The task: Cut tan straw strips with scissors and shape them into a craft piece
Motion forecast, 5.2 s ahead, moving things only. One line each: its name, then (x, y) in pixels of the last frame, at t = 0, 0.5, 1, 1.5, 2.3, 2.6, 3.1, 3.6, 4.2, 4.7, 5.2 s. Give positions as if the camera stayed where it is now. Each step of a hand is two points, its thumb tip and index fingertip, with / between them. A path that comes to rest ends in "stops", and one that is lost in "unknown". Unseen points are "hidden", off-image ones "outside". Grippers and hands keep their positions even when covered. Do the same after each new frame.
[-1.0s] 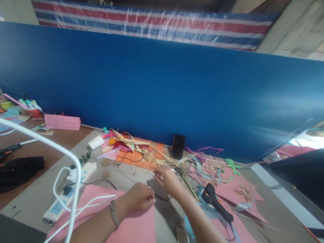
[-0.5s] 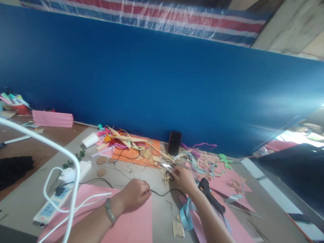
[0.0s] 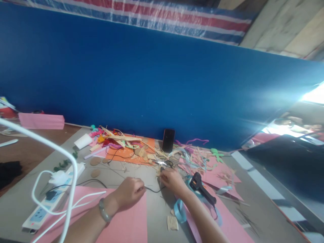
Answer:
left hand: (145, 188)/(140, 194) (144, 187)/(141, 193) (146, 182)/(144, 186) (142, 178)/(142, 184) (140, 178)/(140, 183) (141, 178)/(141, 182) (142, 178)/(142, 182) (140, 178)/(145, 177) (140, 178)/(142, 180) (145, 188)/(144, 193) (146, 196)/(145, 196)
right hand: (163, 178)/(162, 180) (160, 174)/(160, 178) (149, 182)/(147, 185) (155, 178)/(154, 182) (173, 192)/(170, 194) (169, 199)/(165, 202) (163, 185)/(162, 188) (154, 173)/(151, 174) (158, 166)/(156, 169) (156, 173)/(154, 175) (160, 164)/(158, 164)

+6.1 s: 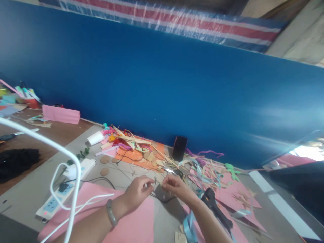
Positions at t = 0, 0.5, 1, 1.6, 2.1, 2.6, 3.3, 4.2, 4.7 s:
short tan straw strip: (159, 184) (156, 184) (158, 183) (162, 182) (161, 186) (172, 194) (173, 190) hidden hidden
left hand: (153, 187)/(155, 185) (156, 187)/(154, 184) (155, 182)/(153, 187) (150, 184)/(150, 187) (151, 193)/(154, 188) (150, 193)/(153, 196) (154, 196)/(152, 201) (154, 212)/(149, 214) (155, 203)/(150, 208)
right hand: (162, 184)/(164, 187) (161, 185)/(159, 184) (164, 182)/(161, 178) (170, 176)/(171, 182) (167, 184)/(170, 189) (174, 191)/(176, 193) (174, 184)/(173, 183) (155, 183)/(154, 186) (165, 171)/(164, 171)

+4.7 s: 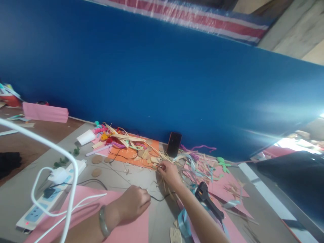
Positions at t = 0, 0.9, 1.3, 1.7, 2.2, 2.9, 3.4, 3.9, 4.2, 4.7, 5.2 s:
left hand: (149, 201)/(145, 206) (143, 190)/(142, 195) (143, 188)/(141, 195) (143, 188)/(141, 194) (142, 189)/(140, 194) (141, 187)/(140, 192) (138, 183)/(138, 187) (138, 188)/(137, 190) (141, 188)/(138, 193) stops
right hand: (160, 168)/(159, 168) (163, 165)/(162, 166) (172, 179)/(172, 178) (165, 172)/(163, 175) (161, 171)/(160, 174) (161, 175)/(157, 177) (159, 177)/(157, 180) (148, 180)/(147, 185) (153, 179)/(150, 179) (173, 172)/(172, 172) (173, 168)/(174, 169)

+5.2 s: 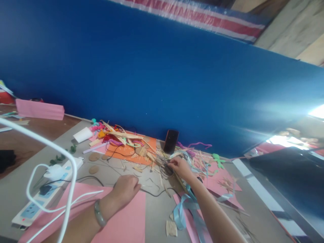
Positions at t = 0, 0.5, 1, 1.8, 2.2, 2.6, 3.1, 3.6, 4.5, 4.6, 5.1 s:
left hand: (137, 183)/(134, 189) (137, 183)/(134, 189) (138, 183)/(134, 189) (138, 183)/(135, 188) (138, 183)/(134, 188) (138, 183)/(135, 188) (138, 183)/(135, 188) (138, 183)/(135, 188) (138, 183)/(135, 188) (138, 182)/(135, 188) (142, 183)/(141, 186)
right hand: (170, 164)/(170, 165) (172, 164)/(170, 163) (156, 163)/(155, 165) (149, 173)/(149, 172) (153, 162)/(152, 162) (156, 156)/(154, 156) (161, 153)/(159, 152) (158, 152)/(156, 150) (157, 149)/(154, 148) (157, 151)/(155, 150) (143, 169)/(142, 173)

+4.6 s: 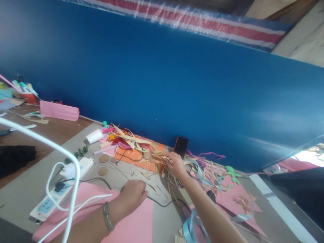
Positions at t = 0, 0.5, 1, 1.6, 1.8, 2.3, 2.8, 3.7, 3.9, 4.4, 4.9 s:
thin tan straw strip: hidden hidden hidden hidden hidden (169, 190) (170, 189) (155, 186) (155, 187) (156, 185) (157, 176)
right hand: (166, 158)/(164, 157) (151, 176)/(150, 180) (141, 165)/(140, 168) (185, 162)/(184, 162) (200, 172)/(199, 173) (175, 184)/(174, 189) (173, 186)/(170, 188) (157, 182)/(158, 186) (155, 182)/(156, 185) (161, 178)/(161, 183) (169, 178)/(171, 182)

